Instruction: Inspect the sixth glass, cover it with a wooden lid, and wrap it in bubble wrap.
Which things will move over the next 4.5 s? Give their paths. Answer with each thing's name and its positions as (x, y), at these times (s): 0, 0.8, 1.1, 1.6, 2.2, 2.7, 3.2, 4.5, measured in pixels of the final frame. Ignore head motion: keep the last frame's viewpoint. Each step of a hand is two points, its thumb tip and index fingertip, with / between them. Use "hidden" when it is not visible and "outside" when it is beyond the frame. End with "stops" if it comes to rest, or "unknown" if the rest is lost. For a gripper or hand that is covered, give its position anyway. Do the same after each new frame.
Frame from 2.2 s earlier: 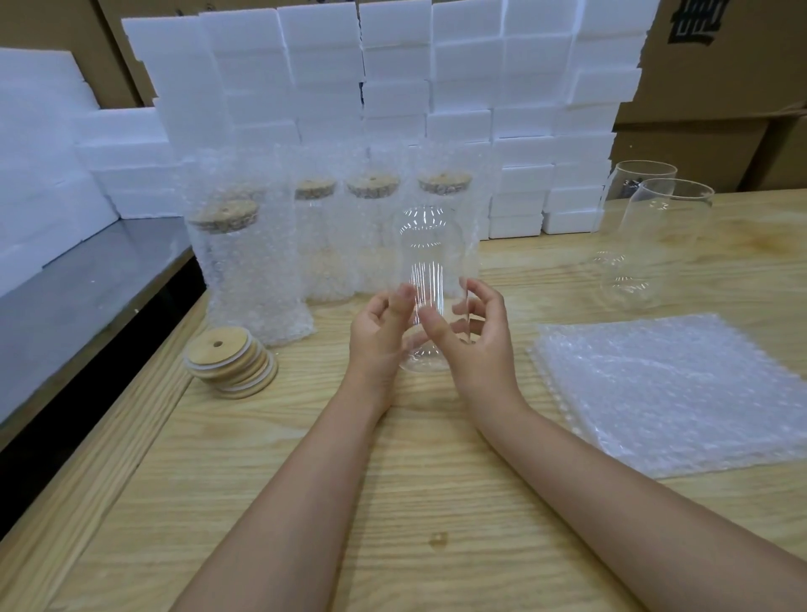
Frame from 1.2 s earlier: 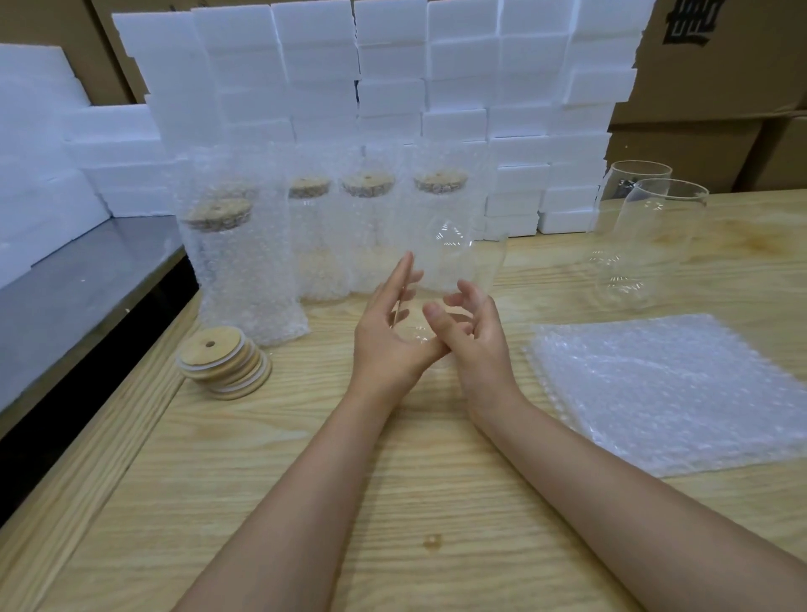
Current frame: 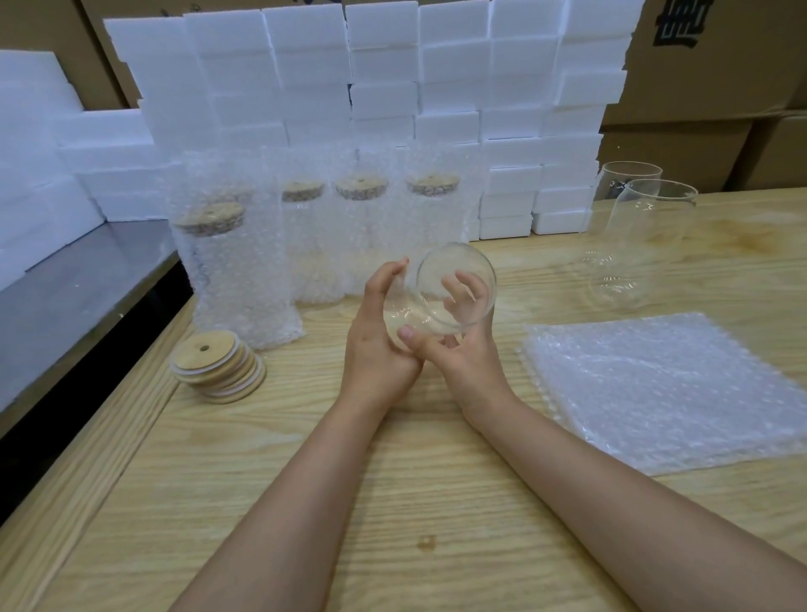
clear drinking glass: (440, 298) (422, 306) (425, 308) (420, 293) (428, 305) (432, 299) (426, 290) (441, 304)
left hand: (447, 334)/(410, 260) (442, 334)/(393, 271) (442, 330)/(396, 274) (449, 336)/(393, 269) (426, 329)/(395, 267) (433, 329)/(395, 263) (452, 339)/(400, 266) (459, 337)/(409, 264)
right hand: (395, 335)/(447, 274) (386, 348)/(437, 265) (389, 348)/(440, 268) (390, 338)/(449, 248) (391, 349)/(445, 270) (395, 345)/(440, 271) (395, 333)/(448, 250) (423, 308)/(465, 252)

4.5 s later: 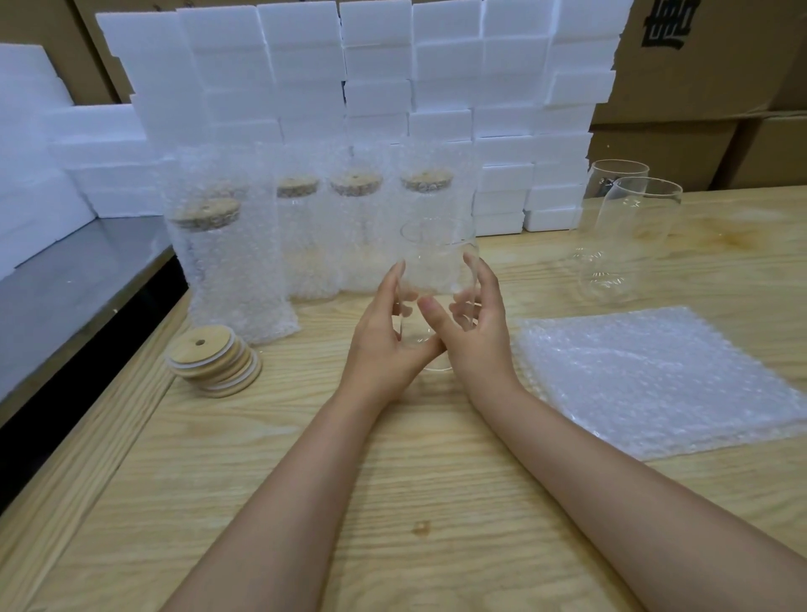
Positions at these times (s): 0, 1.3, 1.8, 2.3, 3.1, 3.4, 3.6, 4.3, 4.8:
clear drinking glass: (435, 298) (438, 298) (435, 297) (429, 298) (430, 300) (427, 301) (419, 300) (412, 284) (412, 284)
round wooden lid: (199, 344) hidden (354, 216) (424, 222) (435, 230) (429, 231) (416, 229) (410, 221) (410, 221)
bubble wrap bag: (656, 376) (656, 376) (656, 376) (656, 376) (656, 376) (656, 376) (656, 376) (651, 377) (607, 308)
left hand: (453, 331)/(403, 260) (272, 344)/(208, 302) (360, 195)/(351, 171) (435, 224)/(413, 203) (441, 236)/(431, 223) (449, 317)/(394, 260) (432, 318)/(391, 274) (407, 296)/(359, 271) (419, 317)/(416, 286)
right hand: (417, 301)/(458, 247) (415, 304)/(463, 254) (412, 304)/(461, 252) (408, 304)/(459, 252) (407, 302)/(458, 253) (398, 323)/(460, 254) (401, 333)/(448, 256) (695, 332)/(688, 330) (589, 240)/(586, 238)

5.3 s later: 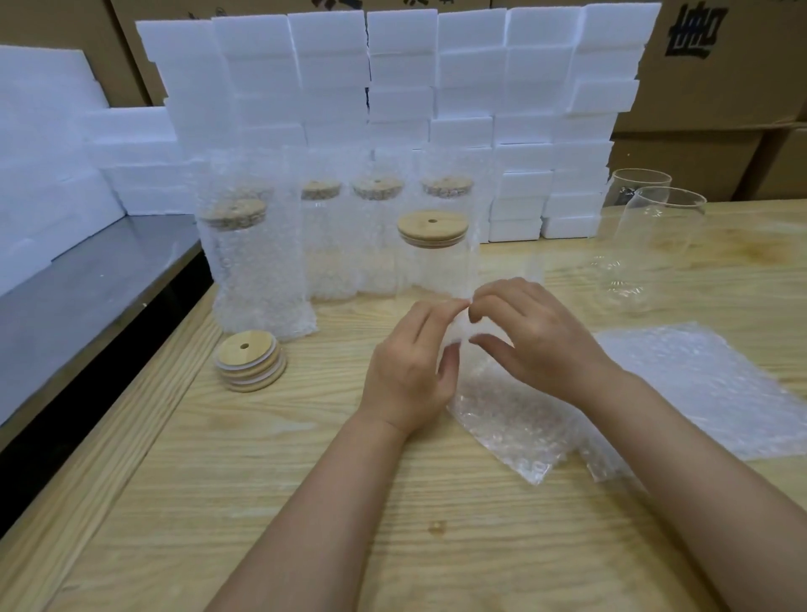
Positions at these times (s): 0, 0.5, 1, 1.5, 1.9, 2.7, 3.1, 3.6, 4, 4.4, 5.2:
clear drinking glass: (432, 285) (432, 285) (432, 285) (432, 285) (432, 285) (512, 216) (520, 236) (503, 249) (467, 274) (472, 260) (454, 289)
round wooden lid: (432, 226) (432, 226) (432, 226) (432, 226) (432, 226) (562, 139) (562, 164) (521, 171) (467, 194) (491, 179) (457, 206)
bubble wrap bag: (523, 385) (526, 386) (514, 387) (511, 397) (513, 395) (515, 394) (513, 389) (487, 376) (466, 337) (456, 327) (455, 314)
left hand: (450, 343)/(463, 298) (463, 351)/(457, 319) (445, 333)/(451, 308) (441, 337)/(457, 343) (443, 327)/(463, 315) (434, 349)/(466, 327) (453, 337)/(473, 322) (473, 334)/(430, 296) (438, 276)/(399, 271) (456, 361)/(409, 279) (460, 320)/(425, 264)
right hand: (480, 337)/(479, 320) (488, 342)/(487, 308) (495, 339)/(500, 336) (486, 367)/(506, 363) (433, 272)/(460, 188) (526, 167)/(557, 139) (528, 184)/(552, 166) (484, 206)/(522, 160) (434, 235)/(469, 180) (453, 214)/(493, 168) (431, 244)/(459, 196)

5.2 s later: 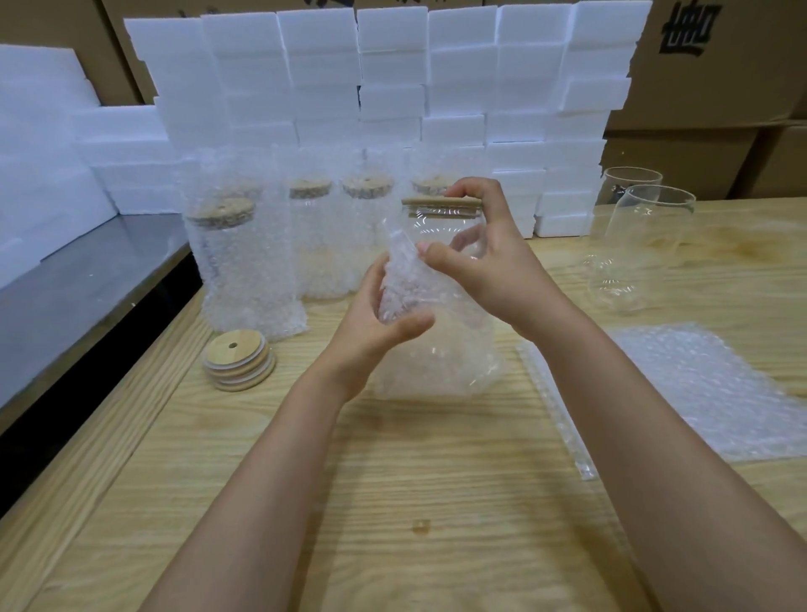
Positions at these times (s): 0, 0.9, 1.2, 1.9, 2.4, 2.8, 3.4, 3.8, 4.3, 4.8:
clear drinking glass: (439, 288) (429, 294) (435, 303) (386, 279) (455, 275) (432, 298) (423, 291) (416, 291) (333, 269) (315, 262)
round wooden lid: (443, 204) (428, 210) (437, 224) (379, 200) (463, 193) (424, 220) (421, 228) (417, 228) (323, 207) (303, 205)
bubble wrap bag: (438, 313) (429, 300) (437, 293) (387, 258) (458, 256) (433, 271) (431, 271) (424, 271) (337, 250) (317, 244)
left hand: (443, 318)/(414, 263) (429, 340)/(429, 308) (433, 351)/(439, 314) (427, 306)/(362, 250) (436, 324)/(414, 258) (444, 332)/(424, 297) (451, 332)/(404, 284) (317, 314)/(310, 281) (288, 324)/(295, 319) (301, 319)/(310, 322)
right hand: (416, 242)/(444, 194) (488, 245)/(465, 217) (501, 228)/(499, 216) (396, 289)/(418, 259) (426, 277)/(457, 246) (438, 308)/(430, 273) (406, 333)/(419, 269) (389, 319)/(433, 265) (304, 290)/(354, 259) (282, 286)/(355, 248)

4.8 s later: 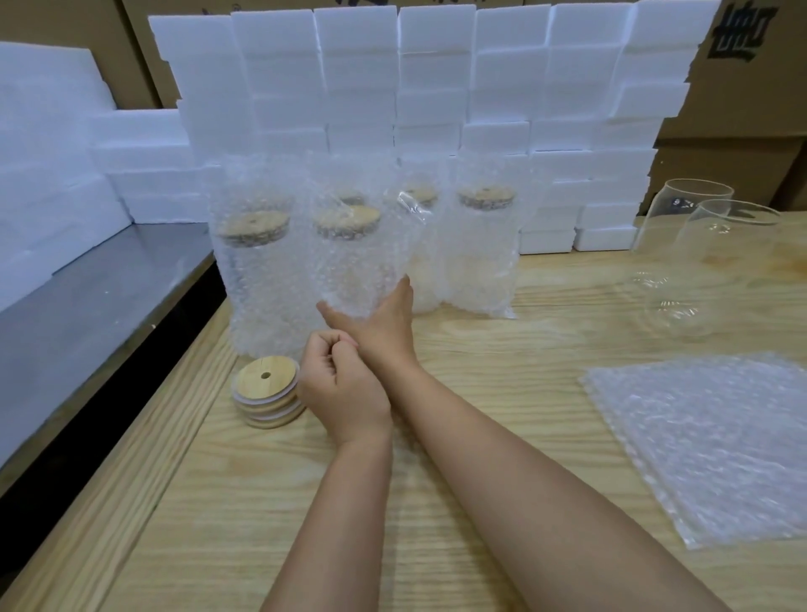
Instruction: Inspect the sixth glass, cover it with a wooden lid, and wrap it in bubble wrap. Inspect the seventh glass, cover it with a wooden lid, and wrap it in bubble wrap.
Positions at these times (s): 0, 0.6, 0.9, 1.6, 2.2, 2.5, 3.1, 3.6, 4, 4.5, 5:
clear drinking glass: (710, 269) (710, 269) (710, 269) (688, 278) (498, 327) (497, 331) (490, 332) (472, 330) (477, 337) (487, 347) (490, 348)
left hand: (343, 348)/(354, 352) (397, 344)/(408, 351) (396, 343)/(409, 348) (405, 345)/(414, 348) (427, 334)/(431, 343) (471, 342)/(459, 317) (510, 375)/(456, 291) (497, 369)/(451, 286) (498, 376)/(452, 291) (493, 381)/(453, 296) (485, 384)/(451, 303)
right hand: (315, 307)/(391, 265) (449, 353)/(457, 329) (669, 245)/(754, 220) (642, 266)/(735, 252) (456, 332)/(531, 276) (448, 354)/(525, 281) (452, 371)/(510, 294) (475, 384)/(492, 297) (466, 379)/(497, 302) (440, 352)/(507, 310) (510, 296)/(512, 321)

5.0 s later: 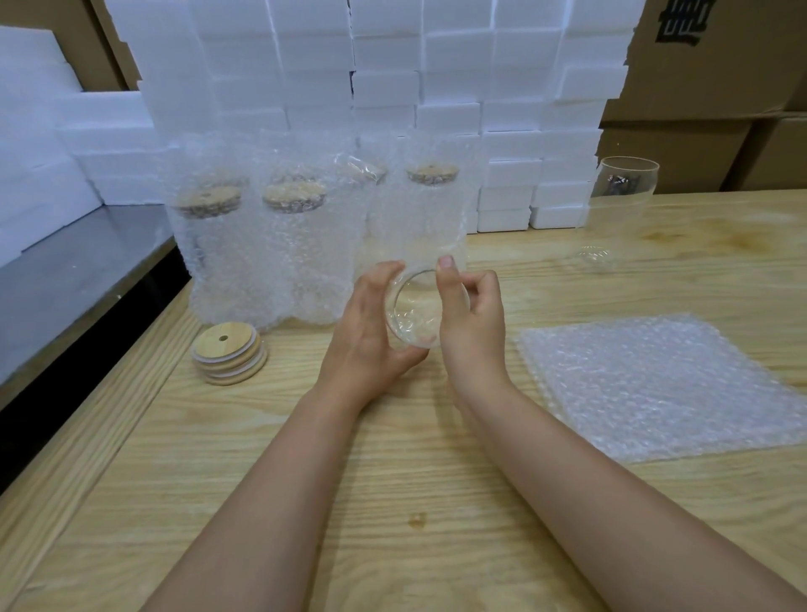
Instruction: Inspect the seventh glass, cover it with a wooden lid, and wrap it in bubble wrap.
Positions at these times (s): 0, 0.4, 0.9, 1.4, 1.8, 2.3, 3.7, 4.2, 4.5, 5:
clear drinking glass: (424, 307) (420, 305) (401, 291) (404, 291) (417, 302) (409, 294) (445, 288) (448, 303) (456, 297) (454, 298)
left hand: (427, 343)/(394, 269) (425, 338)/(391, 264) (426, 323)/(377, 255) (423, 327)/(377, 257) (429, 335)/(393, 259) (421, 332)/(381, 257) (467, 348)/(416, 256) (435, 295)/(424, 260) (446, 307)/(438, 252) (484, 325)/(430, 268)
right hand: (437, 258)/(442, 282) (382, 273)/(437, 264) (392, 329)/(406, 262) (431, 276)/(417, 255) (409, 246)/(430, 264) (379, 330)/(417, 264) (454, 264)/(442, 271) (463, 269)/(428, 287) (477, 257)/(442, 292) (484, 265)/(447, 297)

